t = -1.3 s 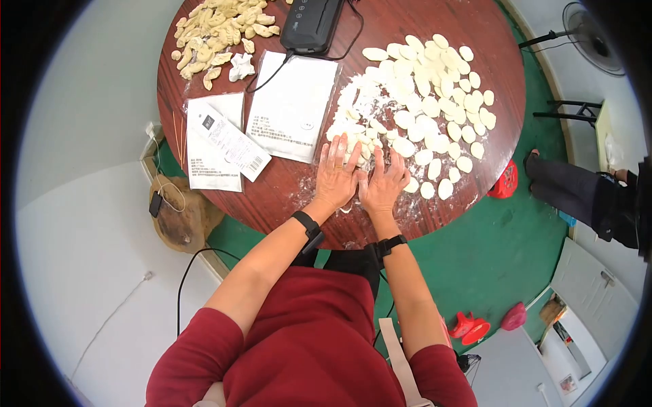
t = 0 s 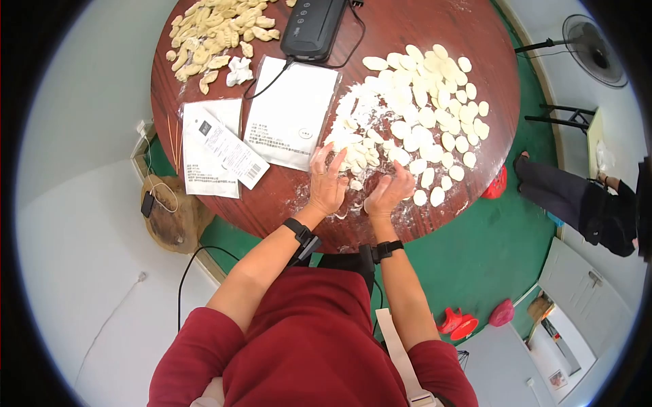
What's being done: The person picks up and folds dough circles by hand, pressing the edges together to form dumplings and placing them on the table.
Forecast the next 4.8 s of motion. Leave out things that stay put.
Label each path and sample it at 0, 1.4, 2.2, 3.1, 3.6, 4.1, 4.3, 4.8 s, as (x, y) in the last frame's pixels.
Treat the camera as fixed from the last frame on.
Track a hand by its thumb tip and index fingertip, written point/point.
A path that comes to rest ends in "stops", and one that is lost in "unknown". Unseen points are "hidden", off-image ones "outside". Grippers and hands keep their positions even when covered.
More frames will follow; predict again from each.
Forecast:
left hand: (347, 175)/(343, 150) (336, 211)/(336, 206) (354, 177)/(357, 155) (353, 174)/(351, 147) (352, 178)/(344, 152) (335, 178)/(336, 172) (335, 180)/(338, 178) (375, 200)/(371, 195)
right hand: (385, 176)/(395, 162) (371, 217)/(375, 216) (354, 181)/(370, 160) (352, 182)/(373, 155) (355, 184)/(374, 159) (387, 179)/(381, 175) (410, 180)/(389, 178) (420, 176)/(392, 173)

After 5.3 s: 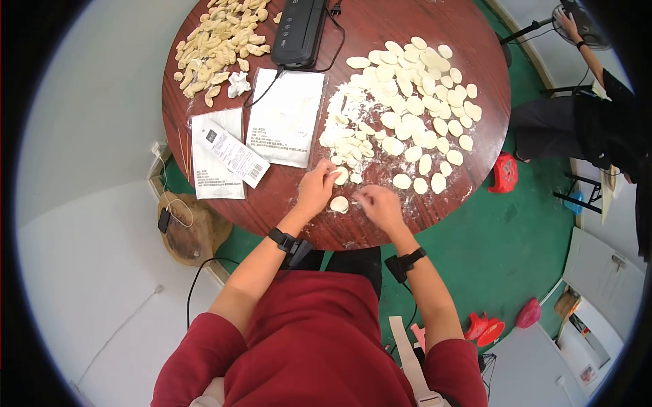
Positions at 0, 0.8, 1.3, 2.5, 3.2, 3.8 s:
flattened dough circle: (339, 205) (339, 205) hidden (377, 197) stops
flattened dough circle: (340, 176) (338, 194) hidden (339, 195) (360, 198) (338, 196)
left hand: (337, 171)/(332, 169) (333, 185)/(329, 174) (353, 166)/(352, 146) (341, 187)/(345, 176) (355, 206)/(351, 202) (331, 193)/(328, 188)
right hand: (358, 193)/(364, 191) (378, 201)/(384, 199) (373, 177)/(384, 163) (405, 165)/(395, 164) (362, 200)/(365, 197) (338, 204)/(342, 193)

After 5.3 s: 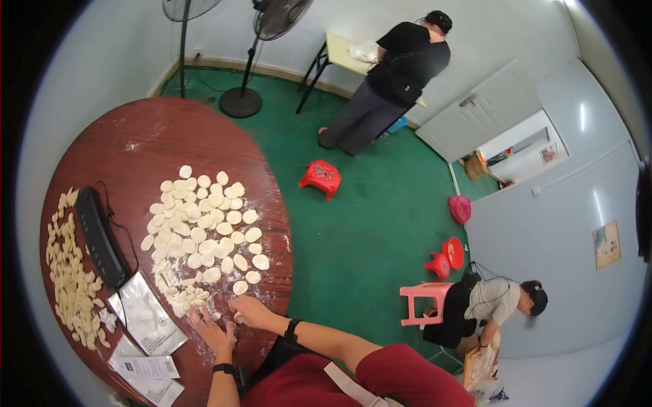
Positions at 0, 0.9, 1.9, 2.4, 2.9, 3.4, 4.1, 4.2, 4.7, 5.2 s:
left hand: (228, 321)/(202, 305) (222, 343)/(212, 341) (220, 341)/(215, 340) (218, 336)/(214, 334) (209, 341)/(201, 339) (199, 327)/(185, 323) (207, 316)/(180, 311) (194, 326)/(176, 320) (218, 350)/(208, 345) (217, 337)/(211, 334)
right hand: (237, 318)/(235, 309) (237, 315)/(237, 309) (238, 313)/(237, 309) (236, 314)/(237, 310) (234, 310)/(237, 307) (236, 315)/(237, 310) (237, 318)/(238, 312) (238, 317)/(239, 312) (238, 305)/(237, 301) (227, 311)/(226, 306)

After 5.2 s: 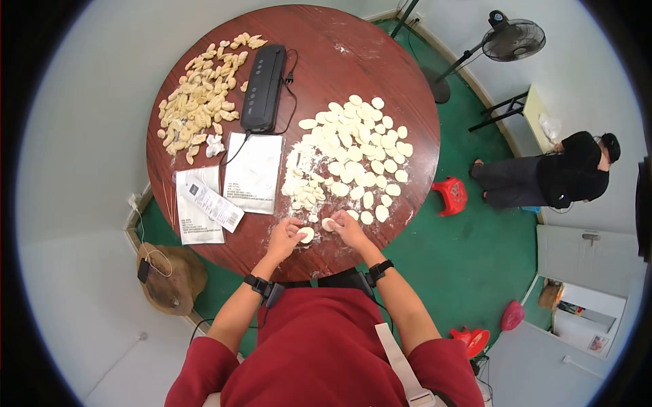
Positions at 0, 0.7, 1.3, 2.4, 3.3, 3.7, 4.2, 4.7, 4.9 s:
flattened dough circle: (329, 224) (327, 205) (320, 116) (310, 113) stops
flattened dough circle: (306, 234) (324, 209) hidden hidden hidden hidden hidden hidden hidden
left hand: (303, 233)/(301, 227) (319, 205)/(317, 203) (282, 232)/(284, 233) (291, 221)/(292, 223) (304, 212)/(304, 213) (277, 230)/(279, 232) (268, 241)/(268, 242) (248, 257)/(251, 259) (249, 257)/(251, 258)
right hand: (329, 222)/(331, 219) (331, 203)/(331, 205) (319, 113)/(322, 115) (313, 114)/(317, 107) (374, 175)/(378, 166) (367, 169)/(372, 162) (323, 171)/(322, 166) (303, 152)/(303, 142) (301, 155)/(302, 146)

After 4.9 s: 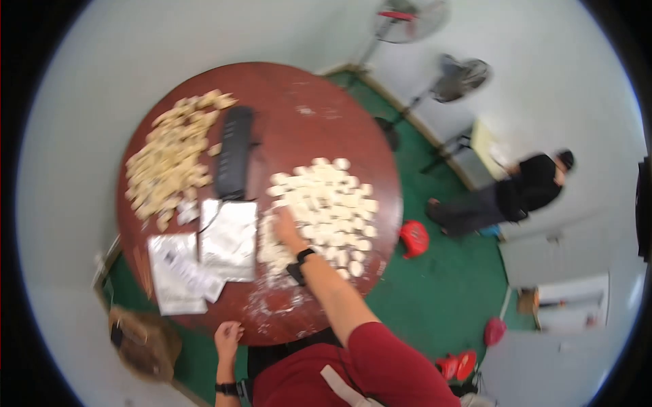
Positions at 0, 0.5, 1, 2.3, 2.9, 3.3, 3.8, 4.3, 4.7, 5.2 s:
small dough piece: hidden hidden hidden (269, 301) (269, 297) (282, 297) hidden hidden hidden hidden
small dough piece: hidden hidden hidden hidden (292, 283) (304, 299) (306, 300) hidden hidden hidden
left hand: (235, 325)/(237, 325) (260, 293)/(260, 294) (266, 245)/(262, 230) (272, 304)/(266, 294) (273, 301)/(268, 296) (285, 302)/(280, 295) (285, 283)/(280, 271) (297, 275)/(294, 258) unknown
right hand: (273, 221)/(274, 211) (296, 231)/(292, 226) (305, 279)/(302, 277) (270, 306)/(269, 298) (290, 285)/(293, 277) (304, 301)/(305, 294) (305, 270)/(308, 263) (299, 277)/(300, 272) (296, 274)/(302, 266) (297, 273)/(305, 262)

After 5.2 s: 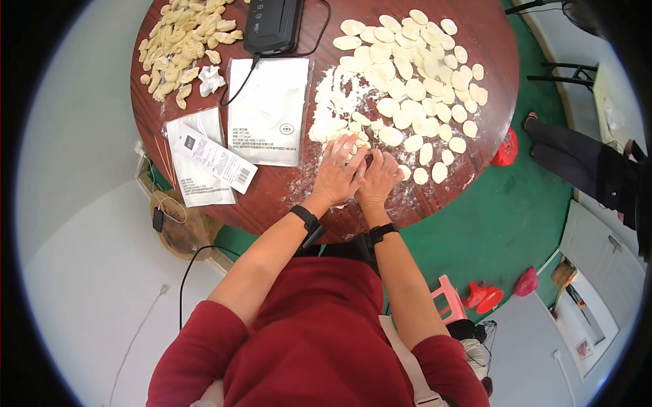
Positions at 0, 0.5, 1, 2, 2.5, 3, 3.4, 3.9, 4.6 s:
left hand: (364, 172)/(366, 146) (347, 168)/(350, 147) (293, 152)/(310, 154) (341, 160)/(340, 149) (363, 168)/(363, 143) (371, 172)/(367, 141) (348, 162)/(348, 137) (344, 174)/(350, 168) (353, 191)/(353, 186)
right hand: (360, 161)/(374, 149) (384, 162)/(384, 159) (370, 171)/(366, 172) (402, 163)/(401, 158) (359, 174)/(364, 155) (358, 167)/(365, 148) (374, 167)/(381, 151) (393, 151)/(379, 151) (395, 157)/(389, 159)

